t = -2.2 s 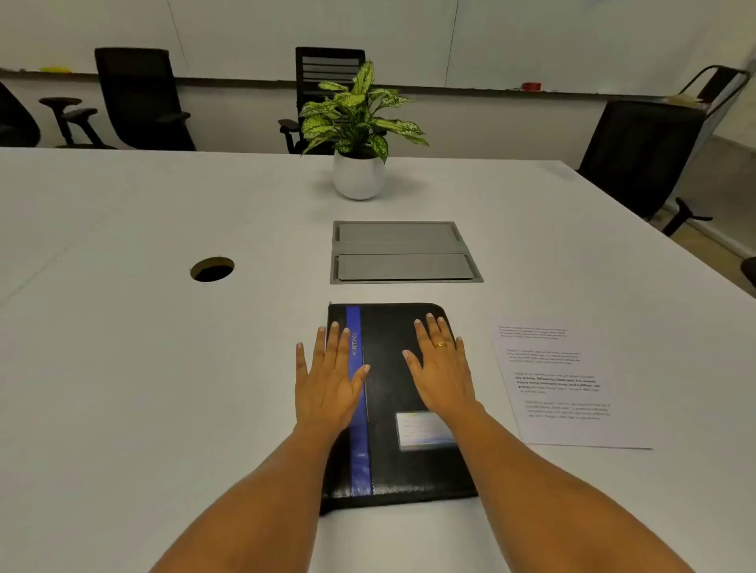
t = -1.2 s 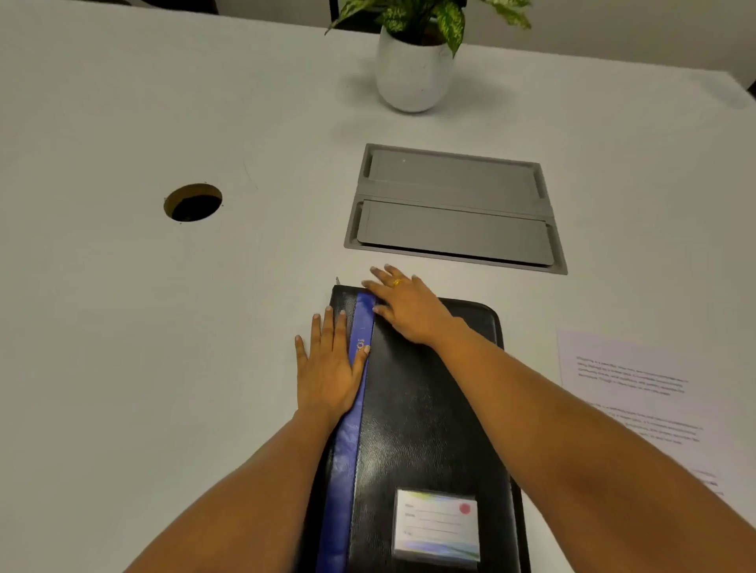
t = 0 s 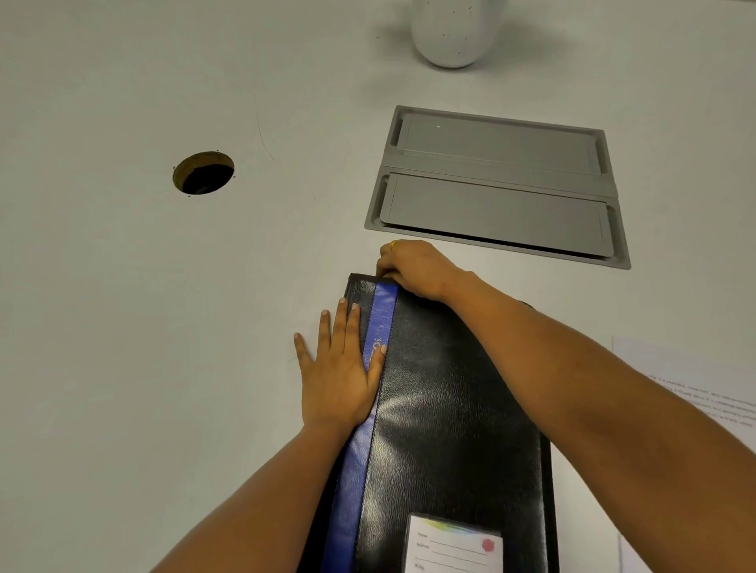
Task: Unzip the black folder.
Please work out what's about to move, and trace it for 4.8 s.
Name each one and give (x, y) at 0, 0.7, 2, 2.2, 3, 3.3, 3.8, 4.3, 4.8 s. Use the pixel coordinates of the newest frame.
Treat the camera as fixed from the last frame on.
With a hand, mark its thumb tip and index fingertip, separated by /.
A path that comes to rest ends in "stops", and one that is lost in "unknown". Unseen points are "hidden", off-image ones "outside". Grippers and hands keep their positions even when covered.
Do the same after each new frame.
black zip folder with blue stripe: (439, 447) (442, 441) (438, 439) (438, 439) (432, 442) (429, 442) (427, 445) (419, 440) (415, 438)
right hand: (386, 272)/(380, 274) (381, 270)/(374, 269) (428, 281)/(421, 281) (429, 281)/(422, 280) (517, 293)/(508, 290) (523, 295)/(514, 292) (548, 315)/(540, 311) (563, 351)/(555, 347) (563, 375)/(555, 371)

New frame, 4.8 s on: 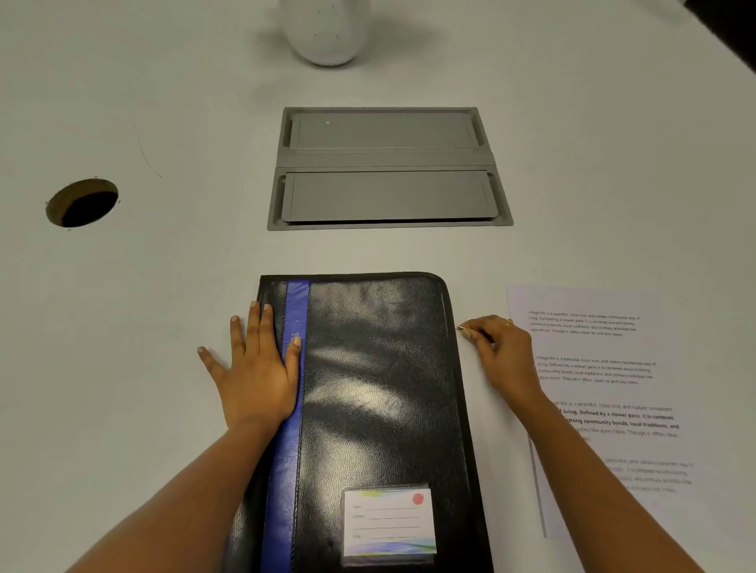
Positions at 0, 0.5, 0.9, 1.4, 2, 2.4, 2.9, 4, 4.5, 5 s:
left hand: (293, 336)/(262, 304) (292, 335)/(270, 303) (424, 350)/(405, 304) (423, 353)/(399, 306) (422, 351)/(398, 306) stops
right hand: (468, 328)/(462, 326) (469, 332)/(464, 331) (463, 328)/(456, 320) (469, 330)/(461, 329) (469, 337)/(460, 333) (471, 323)/(461, 322) (471, 337)/(463, 337) (458, 334)/(474, 347) (462, 345)/(472, 355) (464, 341)/(477, 360)

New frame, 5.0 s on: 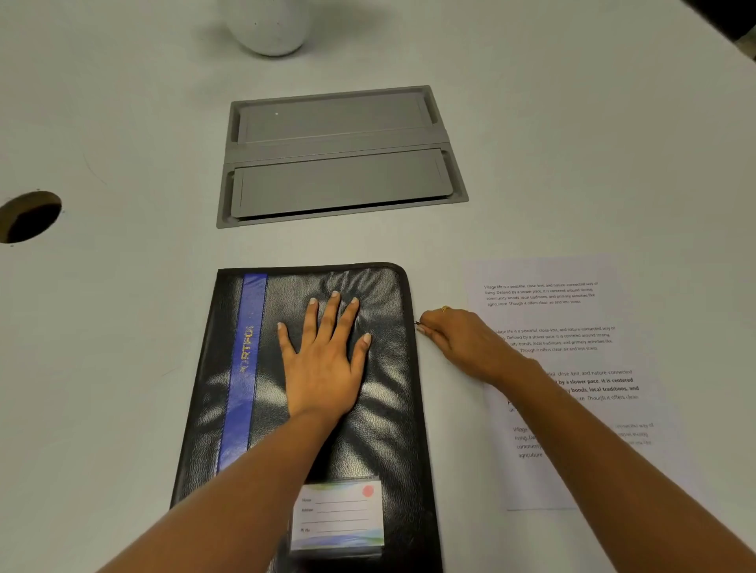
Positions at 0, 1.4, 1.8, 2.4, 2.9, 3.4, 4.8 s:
right hand: (416, 322)/(434, 340) (425, 324)/(419, 327) (427, 316)/(422, 318) (419, 293)/(412, 291) (425, 323)/(416, 322) (422, 319)/(415, 318) (419, 335)/(422, 339)

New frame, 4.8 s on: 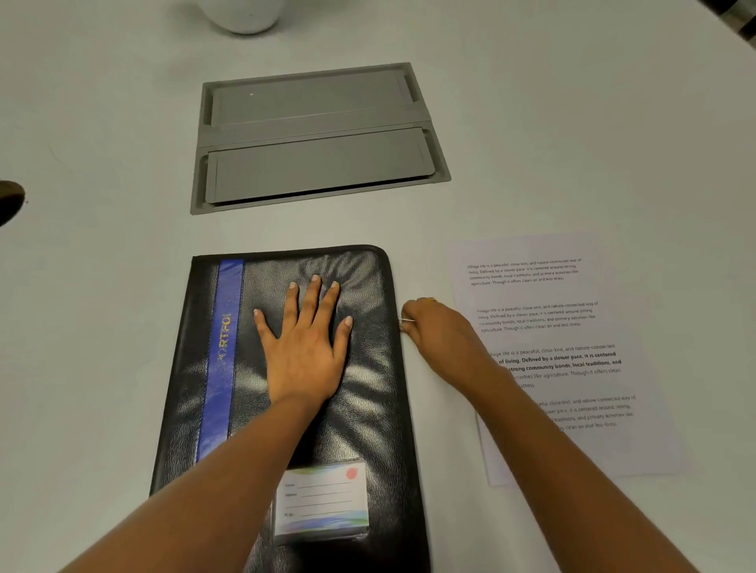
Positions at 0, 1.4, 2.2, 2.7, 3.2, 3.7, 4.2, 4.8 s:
left hand: (348, 316)/(334, 280) (348, 315)/(333, 279) (326, 355)/(300, 309) stops
right hand: (402, 316)/(405, 321) (405, 326)/(414, 334) (405, 334)/(422, 339) (407, 337)/(428, 347) (412, 328)/(405, 329) (414, 328)/(403, 328) (413, 347)/(406, 344) (420, 345)/(412, 347)

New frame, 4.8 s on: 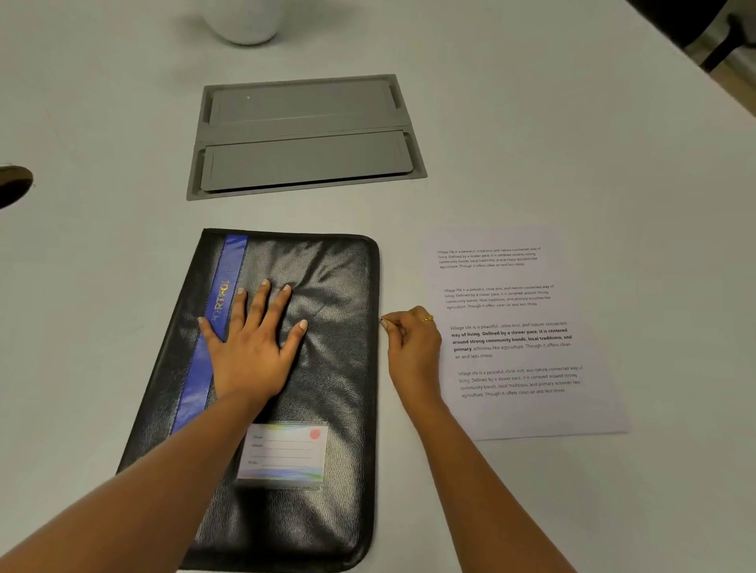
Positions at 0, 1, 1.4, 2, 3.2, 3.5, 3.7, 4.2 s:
left hand: (303, 324)/(286, 284) (296, 315)/(273, 281) (294, 313)/(273, 279) (296, 312)/(277, 279) (383, 338)/(313, 280) (383, 335)/(314, 279) (383, 336)/(314, 279) (380, 345)/(316, 284)
right hand: (390, 318)/(384, 321) (381, 293)/(373, 290) (383, 314)/(377, 315) (385, 331)/(377, 328) (383, 294)/(377, 295) (385, 293)/(378, 293) (385, 308)/(379, 307) (386, 262)/(380, 260)

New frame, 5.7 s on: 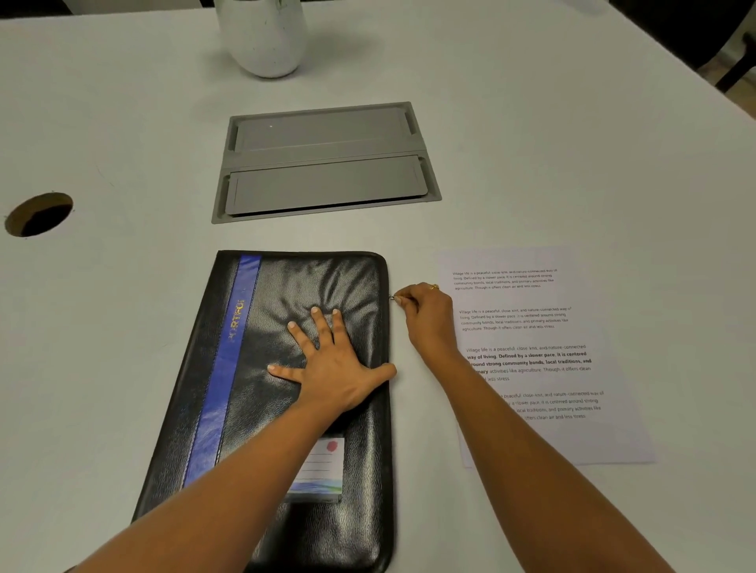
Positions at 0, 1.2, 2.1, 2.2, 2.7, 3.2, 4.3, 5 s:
left hand: (393, 362)/(332, 305) (390, 361)/(334, 306) (378, 367)/(341, 313) (353, 370)/(329, 316) (348, 367)/(327, 317) (347, 365)/(326, 316) (344, 348)/(317, 307) (342, 426)/(320, 355)
right hand: (402, 296)/(397, 295) (398, 290)/(392, 287) (397, 343)/(394, 340) (396, 343)/(393, 340) (396, 375)/(391, 375) (396, 380)/(392, 378) (401, 398)/(395, 399) (402, 390)/(395, 385)

